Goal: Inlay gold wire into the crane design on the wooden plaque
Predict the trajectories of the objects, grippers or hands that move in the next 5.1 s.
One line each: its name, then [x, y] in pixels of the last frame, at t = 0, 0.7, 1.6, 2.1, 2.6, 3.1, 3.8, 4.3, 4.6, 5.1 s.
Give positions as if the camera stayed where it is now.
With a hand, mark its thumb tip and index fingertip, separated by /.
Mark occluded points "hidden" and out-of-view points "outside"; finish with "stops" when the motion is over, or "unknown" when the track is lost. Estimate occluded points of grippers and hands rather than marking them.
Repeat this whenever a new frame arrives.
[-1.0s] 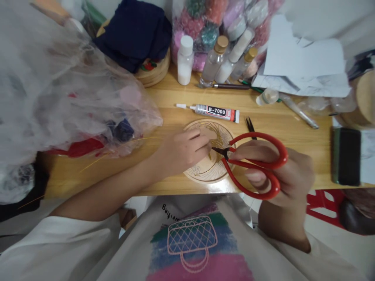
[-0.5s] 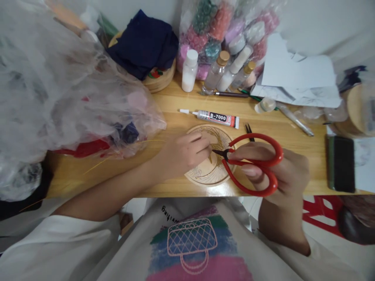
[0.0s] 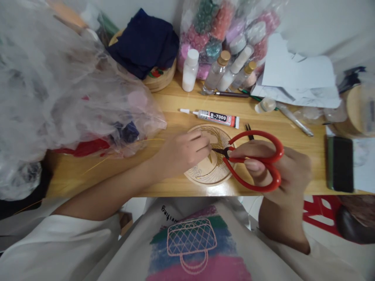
red-handled scissors: [247, 158] [250, 159] [319, 164] outside hidden hidden hidden hidden hidden hidden
long gold wire: [108, 153] [119, 147] [119, 148] [118, 153] hidden hidden hidden hidden hidden hidden
left hand: [209, 150]/[207, 150] [208, 151]/[208, 152] [209, 152]/[203, 156] [214, 151]/[220, 152] unknown

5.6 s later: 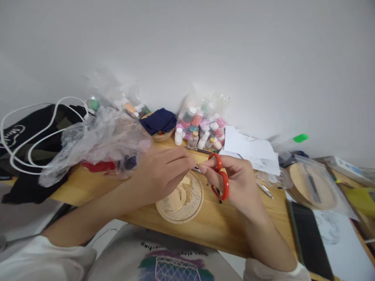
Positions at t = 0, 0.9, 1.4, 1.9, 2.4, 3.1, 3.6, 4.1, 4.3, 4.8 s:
red-handled scissors: [218, 176] [202, 182] [201, 182] [202, 183] [207, 183] [212, 188] [232, 177] [253, 175] [248, 168] [225, 177]
long gold wire: [197, 167] [141, 161] [140, 159] [140, 158] [182, 173] [181, 167] [152, 157] [183, 138] [183, 140] [145, 127]
left hand: [189, 163]/[194, 170] [173, 174]/[179, 178] [176, 175]/[181, 176] [170, 177]/[179, 178] [171, 179]/[181, 177] [176, 187]/[182, 176] unknown
right hand: [195, 171]/[198, 173] [183, 181]/[187, 184] [185, 175]/[186, 182] [181, 182]/[187, 187] [186, 178]/[189, 186] [192, 178]/[195, 187] [213, 160]/[215, 170] [232, 158]/[234, 164] [229, 151]/[229, 159] [208, 162]/[210, 168]

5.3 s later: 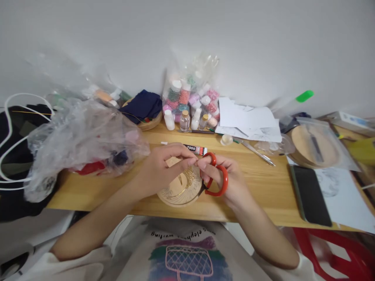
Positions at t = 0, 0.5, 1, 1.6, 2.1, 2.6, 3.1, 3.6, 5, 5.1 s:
red-handled scissors: [213, 175] [214, 177] [221, 178] [235, 174] [239, 171] [241, 165] [245, 166] [248, 167] stops
B-7000 glue tube: [194, 149] [194, 149] [194, 149] [194, 149] [194, 149] [194, 149] [194, 149] [188, 146] [212, 158] [215, 156]
small white glue cap: [164, 144] [164, 144] [164, 144] [164, 144] [164, 144] [164, 144] [164, 144] [164, 144] [183, 170] [179, 172]
left hand: [195, 158]/[196, 165] [195, 166]/[196, 169] [201, 176]/[199, 181] [188, 190]/[187, 194] [192, 189]/[190, 194] [186, 192]/[187, 185] [174, 197]/[166, 170] [169, 191]/[168, 168] [187, 173]/[181, 175] [185, 174]/[180, 175]
right hand: [196, 161]/[200, 173] [192, 172]/[197, 176] [198, 182]/[205, 185] [236, 174]/[238, 179] [233, 169]/[241, 175] [239, 167]/[242, 171] [216, 148]/[215, 148] [186, 148]/[184, 147] [207, 147]/[200, 158] [210, 144]/[203, 156]

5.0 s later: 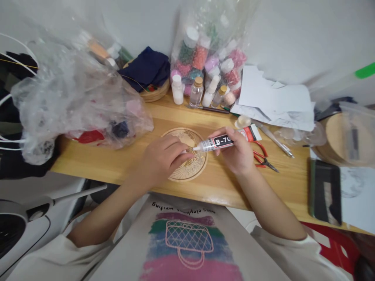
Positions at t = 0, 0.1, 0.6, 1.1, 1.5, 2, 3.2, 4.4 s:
B-7000 glue tube: [226, 140] [230, 137] [242, 140] [220, 152] stops
small white glue cap: [188, 151] [184, 152] [173, 160] [164, 167] stops
left hand: [193, 154]/[185, 156] [192, 154]/[185, 155] [166, 162]/[165, 165] stops
right hand: [224, 124]/[211, 138] [228, 121]/[215, 137] [240, 124]/[223, 137] [210, 144]/[210, 154] [209, 147]/[208, 155] stops

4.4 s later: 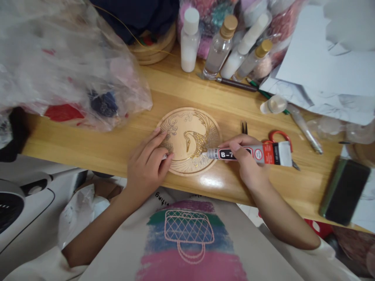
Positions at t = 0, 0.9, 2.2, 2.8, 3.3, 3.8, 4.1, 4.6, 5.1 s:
B-7000 glue tube: [247, 154] [247, 154] [250, 154] [250, 154] [250, 153] [250, 153] [250, 153] [261, 146] [282, 146]
small white glue cap: [165, 156] [165, 156] [165, 157] [165, 157] [165, 156] [165, 156] [165, 157] [178, 153] [200, 147]
left hand: [171, 154]/[170, 157] [171, 154]/[171, 157] [171, 154]/[170, 156] [171, 153]/[170, 157] [171, 153]/[170, 157] [171, 154]/[170, 156] [171, 154]/[171, 157] [172, 159]/[176, 152] [211, 148]/[223, 136]
right hand: [226, 141]/[221, 150] [227, 140]/[222, 150] [228, 142]/[224, 150] [230, 141]/[225, 149] [230, 139]/[224, 149] [230, 139]/[224, 150] [232, 139]/[225, 149] [249, 130]/[240, 142] [297, 124]/[261, 139]

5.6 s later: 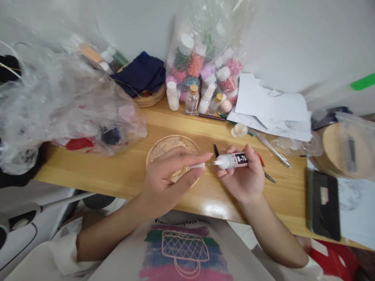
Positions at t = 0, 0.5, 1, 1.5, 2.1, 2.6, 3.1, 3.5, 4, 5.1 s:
B-7000 glue tube: [238, 160] [237, 161] [237, 160] [237, 160] [236, 160] [237, 160] [238, 159] [239, 158] [214, 146] [188, 125]
small white glue cap: [197, 165] [198, 165] [197, 164] [198, 164] [197, 163] [197, 164] [194, 159] [193, 158] hidden [157, 122]
left hand: [202, 168]/[214, 160] [205, 167]/[215, 161] [204, 168]/[214, 161] [203, 167]/[214, 161] [204, 167]/[213, 161] [204, 167]/[212, 161] [197, 160]/[205, 157] [195, 160]/[202, 156] [194, 145]/[198, 140] [156, 143]/[159, 141]
right hand: [246, 143]/[228, 154] [244, 144]/[228, 154] [243, 145]/[230, 153] [243, 143]/[229, 154] [243, 145]/[230, 154] [241, 142]/[227, 154] [243, 143]/[227, 152] [241, 142]/[224, 152] [230, 146]/[213, 143] [215, 158]/[209, 144]

